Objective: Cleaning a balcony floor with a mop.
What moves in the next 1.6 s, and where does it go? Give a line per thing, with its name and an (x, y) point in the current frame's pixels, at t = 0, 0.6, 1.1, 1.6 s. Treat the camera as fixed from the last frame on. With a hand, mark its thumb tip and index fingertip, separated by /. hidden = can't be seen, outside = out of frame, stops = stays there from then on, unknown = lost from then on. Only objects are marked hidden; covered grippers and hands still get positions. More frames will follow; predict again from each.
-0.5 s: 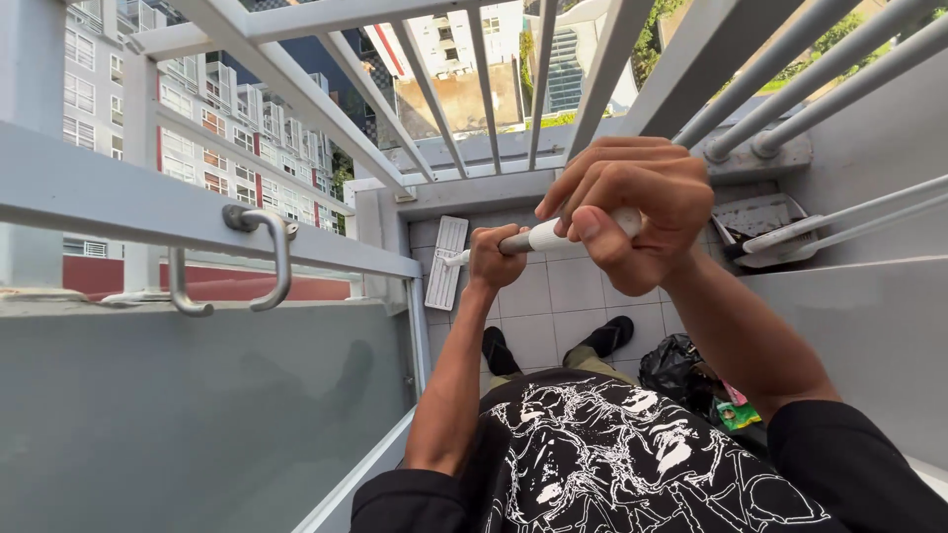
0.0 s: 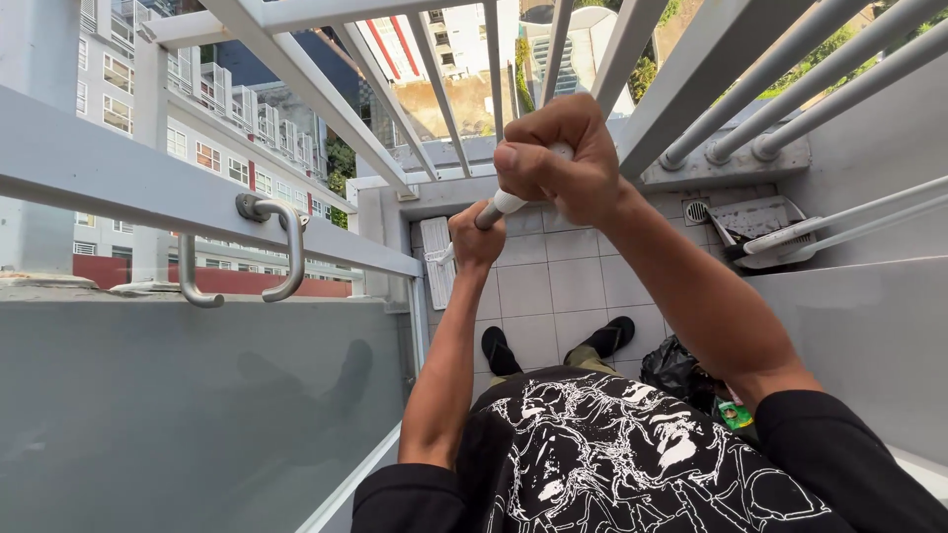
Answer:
white flat mop: (477, 225) (486, 211) (478, 201) (493, 198)
left hand: (499, 204)/(492, 219) (505, 207)/(494, 218) (500, 201)/(488, 208) (532, 211)/(529, 208)
right hand: (516, 140)/(561, 172) (527, 208)/(557, 176) (488, 216)/(517, 201) (598, 180)/(588, 209)

